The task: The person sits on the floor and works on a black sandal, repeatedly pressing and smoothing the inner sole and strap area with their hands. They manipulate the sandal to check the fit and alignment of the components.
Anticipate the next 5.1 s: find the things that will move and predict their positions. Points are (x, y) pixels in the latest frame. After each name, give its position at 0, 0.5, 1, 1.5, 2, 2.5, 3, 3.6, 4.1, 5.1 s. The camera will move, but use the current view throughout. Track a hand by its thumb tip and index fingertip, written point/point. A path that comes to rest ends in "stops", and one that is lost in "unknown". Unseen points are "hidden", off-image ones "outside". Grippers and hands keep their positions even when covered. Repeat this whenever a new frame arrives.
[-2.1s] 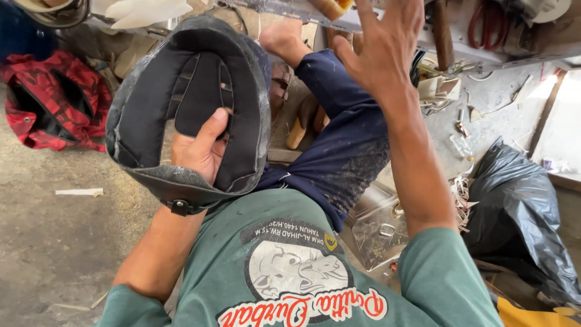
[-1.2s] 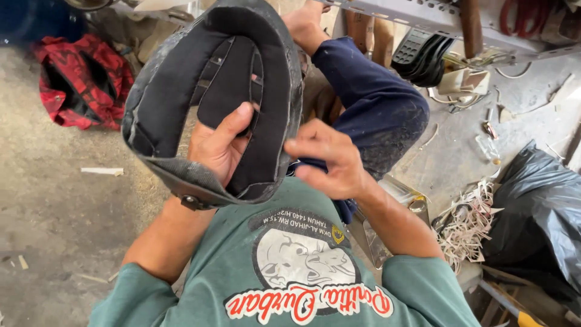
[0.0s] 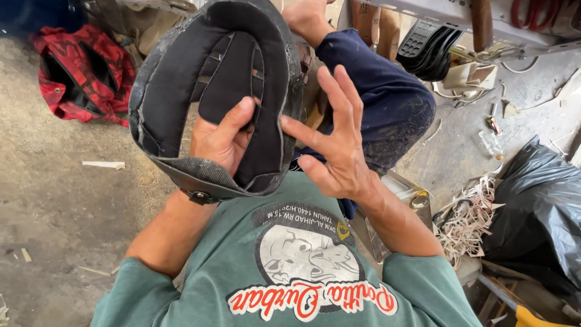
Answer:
black sandal upper with glue-coated edge: (216, 100) (210, 94) (204, 92) (233, 97) (230, 99) (217, 101) (207, 96) (220, 96) (209, 97) (264, 95)
left hand: (249, 102)/(248, 78) (234, 86)/(233, 67) (229, 96)/(220, 67) (261, 113)/(259, 78) (259, 112)/(257, 79) (241, 97)/(258, 79) (235, 96)/(227, 61) (251, 111)/(241, 73) (230, 94)/(233, 64) (268, 98)/(271, 86)
right hand: (303, 160)/(280, 122) (296, 169)/(270, 145) outside (343, 90)/(325, 55) (319, 142)/(294, 109) (298, 183)/(271, 142) (321, 146)/(297, 104) (314, 134)/(304, 76) (281, 176)/(256, 130) (289, 136)/(327, 75)

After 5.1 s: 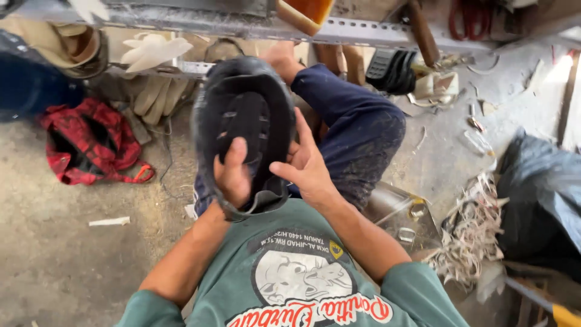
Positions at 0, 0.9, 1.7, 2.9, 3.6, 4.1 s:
black sandal upper with glue-coated edge: (245, 134) outside outside outside hidden hidden
black sandal upper with grey edge: hidden hidden hidden hidden (178, 220) (233, 247)
left hand: (246, 137)/(247, 127) (180, 165)/(179, 161) (58, 33)/(48, 10) unknown
right hand: (272, 166)/(297, 109) outside (185, 106)/(176, 63) (336, 153)/(371, 106) (246, 249)/(232, 195) (296, 174)/(315, 128)

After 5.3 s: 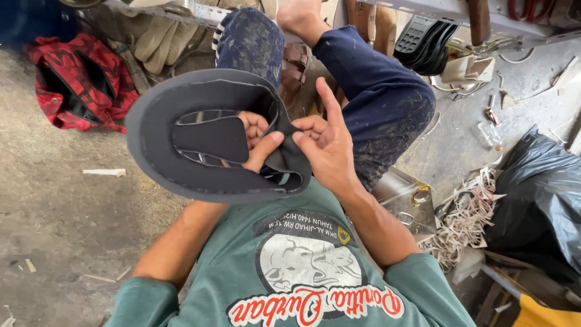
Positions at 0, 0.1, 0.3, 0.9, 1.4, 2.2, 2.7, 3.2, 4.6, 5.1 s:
black sandal upper with grey edge: (218, 136) (224, 124) (231, 133) (221, 148) (216, 142) (203, 154) (245, 82) (223, 67) (208, 68) (244, 97)
left hand: (278, 133)/(266, 126) (274, 127)/(263, 123) (274, 127)/(268, 126) (273, 123)/(262, 139) (272, 124)/(264, 145) (259, 112)/(251, 115) (232, 83)/(234, 79) (221, 83)/(236, 68) (237, 79)/(244, 66) (234, 74)/(220, 79)
right hand: (297, 133)/(323, 83) (296, 131)/(322, 82) (284, 118)/(310, 64) (280, 114)/(292, 57) (281, 126)/(287, 75) (270, 104)/(300, 54) unknown

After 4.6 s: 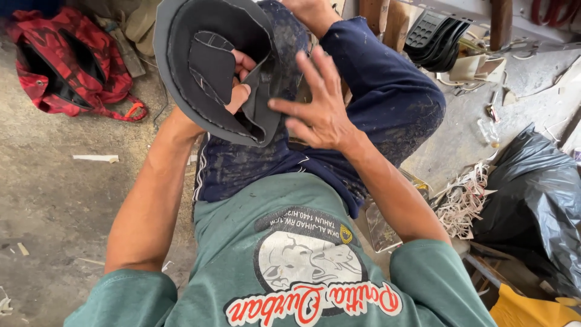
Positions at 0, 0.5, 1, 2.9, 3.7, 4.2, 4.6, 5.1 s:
black sandal upper with grey edge: (216, 71) (255, 103) (256, 91) (226, 50) (234, 59) (229, 77) (251, 130) (260, 107)
left hand: (247, 84)/(255, 69) (244, 78)/(229, 84) (245, 84)/(238, 80) (238, 92)/(261, 65) (251, 93)/(273, 65) (252, 85)/(264, 59) (252, 93)/(235, 53) (253, 90)/(243, 73)

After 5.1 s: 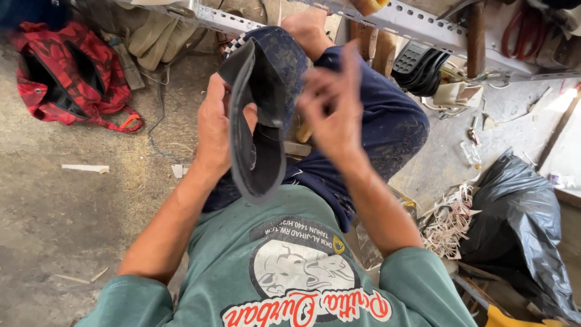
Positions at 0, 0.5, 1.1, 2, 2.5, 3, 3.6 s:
black sandal upper with grey edge: (254, 120) (239, 107) (210, 79) (231, 137) (253, 119) (251, 136) (255, 130)
left hand: (249, 104)/(240, 88) (252, 97)/(251, 61) (250, 89)/(258, 51) (238, 92)/(235, 76) (239, 82)/(228, 84) (249, 103)/(248, 93) (258, 113)/(259, 103)
right hand: (310, 89)/(351, 50) (374, 5)/outside (298, 112)/(285, 90) (290, 139)/(272, 127) (378, 30)/outside (381, 26)/outside (272, 123)/(268, 88)

